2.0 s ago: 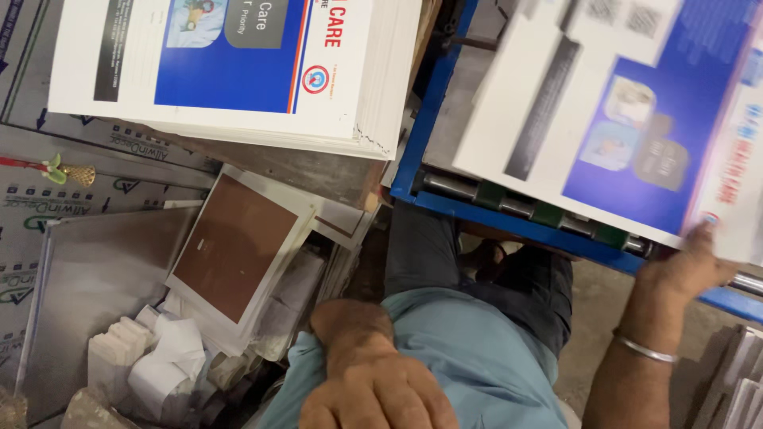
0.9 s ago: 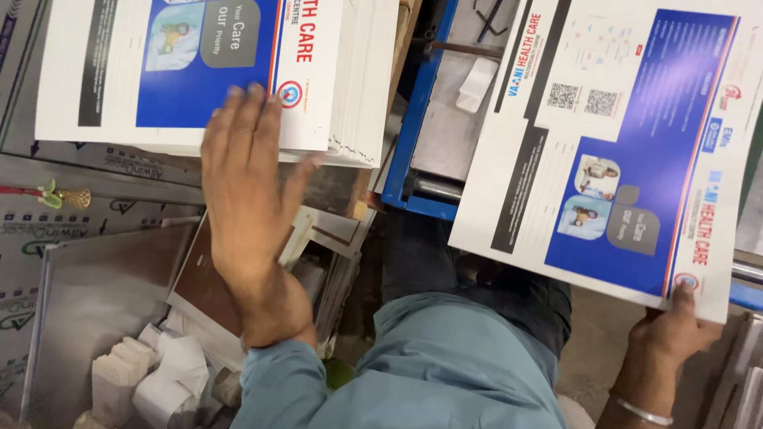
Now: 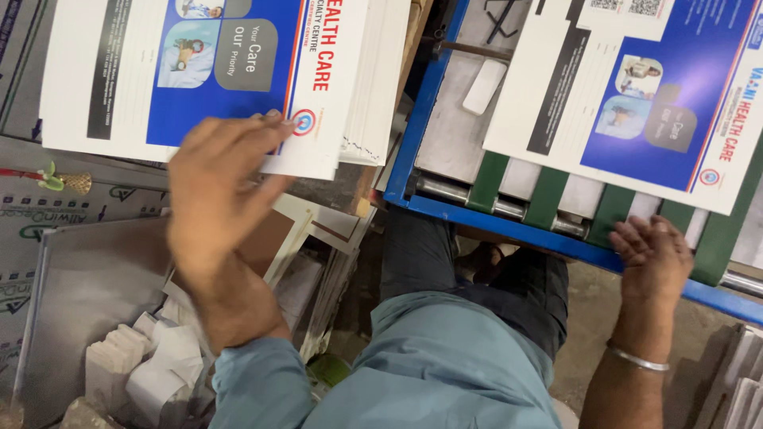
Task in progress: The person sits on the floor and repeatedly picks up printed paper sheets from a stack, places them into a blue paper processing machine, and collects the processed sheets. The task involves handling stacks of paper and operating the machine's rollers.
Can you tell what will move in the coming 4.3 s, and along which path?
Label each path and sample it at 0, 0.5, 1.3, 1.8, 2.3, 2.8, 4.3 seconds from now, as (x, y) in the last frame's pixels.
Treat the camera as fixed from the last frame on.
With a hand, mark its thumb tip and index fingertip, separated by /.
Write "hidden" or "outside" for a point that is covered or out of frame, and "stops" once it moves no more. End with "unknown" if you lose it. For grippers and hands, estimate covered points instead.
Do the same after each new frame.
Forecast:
printed health care sheet: (203, 74) (175, 42) (629, 98) (606, 149) (623, 112) (607, 109) hidden
printed health care sheet: hidden (211, 86) (172, 83) (200, 78) (212, 61) (267, 34) (630, 118)
left hand: (285, 171)/(280, 121) (176, 87)/(185, 77) (294, 158)/(284, 113) (295, 145)/(282, 116) (306, 145)/(285, 122) (271, 156)/(261, 136) (282, 154)/(268, 105)
right hand: (665, 224)/(655, 216) (571, 187)/(556, 163) (722, 201)/(744, 189) (670, 286)/(692, 271) (681, 223)/(695, 213) (631, 224)/(629, 214) (719, 225)/(729, 211)

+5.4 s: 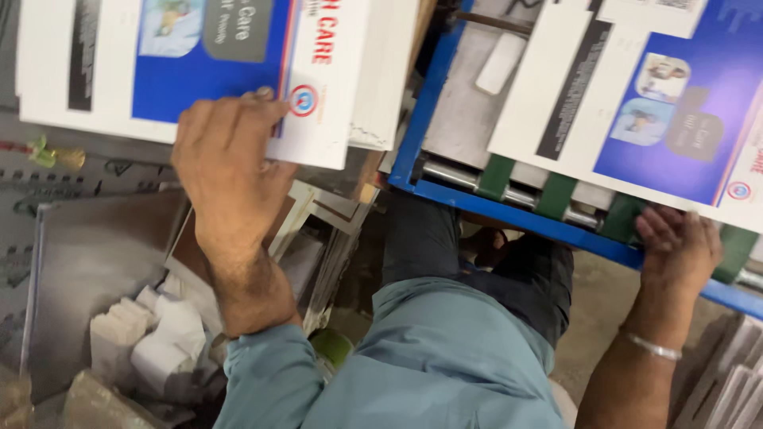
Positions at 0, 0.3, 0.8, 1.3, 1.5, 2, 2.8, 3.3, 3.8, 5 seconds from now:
printed health care sheet: (191, 66) (240, 66) (448, 120) (627, 107) (622, 123) (625, 139) (648, 75) (648, 75) (648, 75) hidden
printed health care sheet: hidden (85, 107) (85, 107) (160, 81) (174, 78) (197, 54) (185, 58) (305, 78) (550, 111) (626, 120)
printed health care sheet: hidden hidden hidden hidden hidden hidden hidden (55, 45) (55, 45) (196, 42)
left hand: (286, 150)/(276, 111) (248, 114)/(234, 70) (442, 253)/(432, 193) (297, 131)/(284, 95) (294, 135)/(283, 99) (290, 130)/(283, 101) (281, 141)/(281, 106) (398, 183)/(408, 135) (361, 179)/(334, 116) (269, 126)/(285, 98)
right hand: (696, 215)/(690, 203) (644, 203)/(632, 186) (628, 160)/(634, 128) (750, 222)/(735, 200) (724, 251)/(736, 236) (684, 284)/(709, 265) (675, 227)/(668, 217) (565, 230)/(542, 184) (674, 180)/(690, 153) (708, 243)/(724, 228)

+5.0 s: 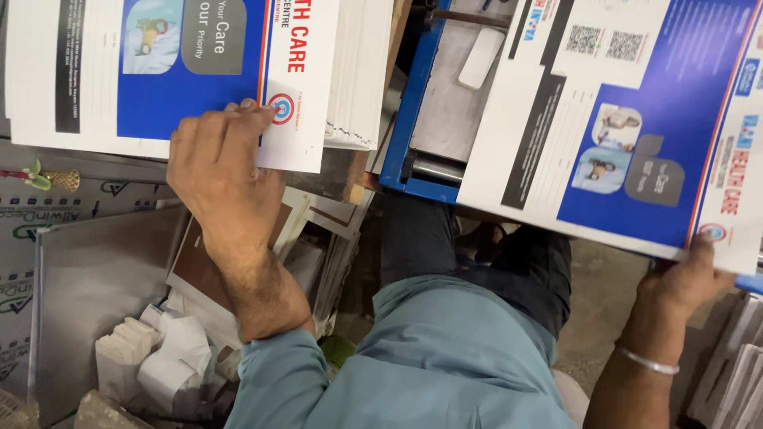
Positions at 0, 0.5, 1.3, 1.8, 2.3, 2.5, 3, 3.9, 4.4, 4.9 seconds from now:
printed health care sheet: (614, 113) (624, 78) (624, 78) hidden hidden hidden hidden hidden hidden hidden
printed health care sheet: (169, 72) (162, 85) (400, 126) (628, 102) (610, 137) (611, 124) (627, 85) (702, 58) hidden hidden
printed health care sheet: hidden hidden (80, 79) (156, 74) (165, 60) (165, 59) (158, 70) (372, 120) (632, 87) (613, 122)
printed health care sheet: hidden hidden hidden hidden hidden hidden hidden (88, 73) (156, 59) (171, 44)
left hand: (253, 145)/(266, 118) (261, 154)/(259, 122) (446, 274)/(439, 205) (282, 145)/(262, 103) (260, 136)/(265, 118) (260, 142)/(263, 118) (256, 150)/(262, 113) (480, 275)/(483, 204) (297, 128)/(270, 84) (291, 129)/(278, 87)
right hand: (704, 232)/(720, 216) (669, 208)/(660, 197) (596, 171)/(598, 136) (739, 211)/(740, 188) (686, 286)/(700, 266) (693, 273)/(705, 254) (715, 199)/(720, 192) (579, 175)/(586, 142) (736, 196)/(747, 180) (671, 278)/(688, 260)

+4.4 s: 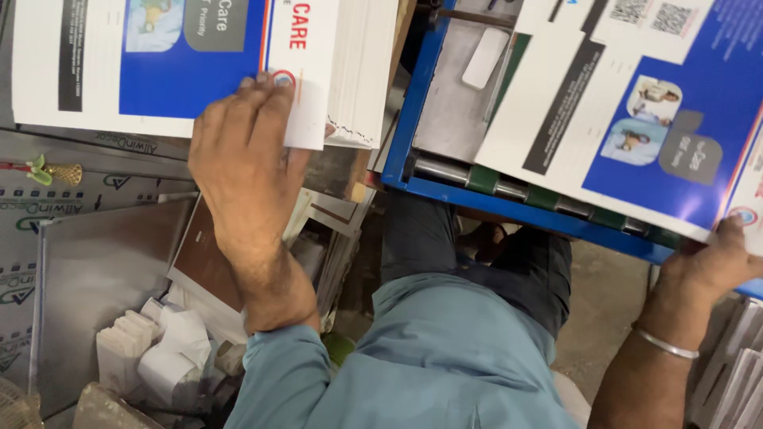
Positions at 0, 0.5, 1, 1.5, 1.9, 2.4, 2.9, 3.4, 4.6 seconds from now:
printed health care sheet: (638, 101) (619, 135) (629, 119) (628, 91) (657, 70) (657, 70) hidden hidden hidden
printed health care sheet: (173, 62) (187, 48) (181, 55) (177, 63) (170, 63) (376, 97) (612, 88) (607, 137) (631, 73)
printed health care sheet: hidden hidden hidden hidden hidden (79, 67) (165, 60) (182, 54) (177, 69)
left hand: (307, 132)/(283, 88) (301, 133)/(291, 92) (302, 133)/(290, 99) (299, 145)/(286, 100) (251, 124)/(239, 78) (486, 245)/(493, 180) (293, 129)/(277, 76) (289, 121)/(277, 81) (274, 152)/(269, 104)
right hand: (736, 210)/(746, 194) (671, 289)/(688, 271) (697, 254)/(718, 239) (679, 217)/(671, 203) (649, 212)/(639, 200) (531, 186)/(530, 144) (723, 187)/(744, 174) (679, 277)/(701, 260) (666, 210)/(660, 200)

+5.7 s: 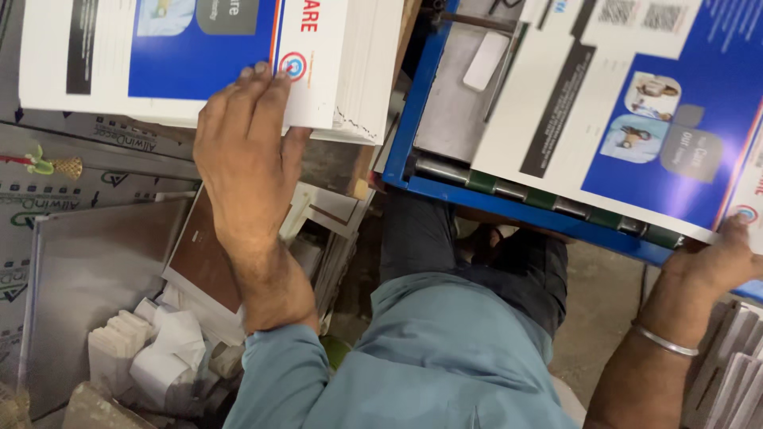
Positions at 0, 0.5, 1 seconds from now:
printed health care sheet: (638, 107) (626, 147) (632, 115)
printed health care sheet: (181, 57) (202, 46) (194, 48)
left hand: (304, 122)/(280, 80) (291, 122)/(290, 93) (285, 111)/(285, 100)
right hand: (739, 208)/(751, 193) (689, 290)/(712, 272) (704, 231)/(721, 214)

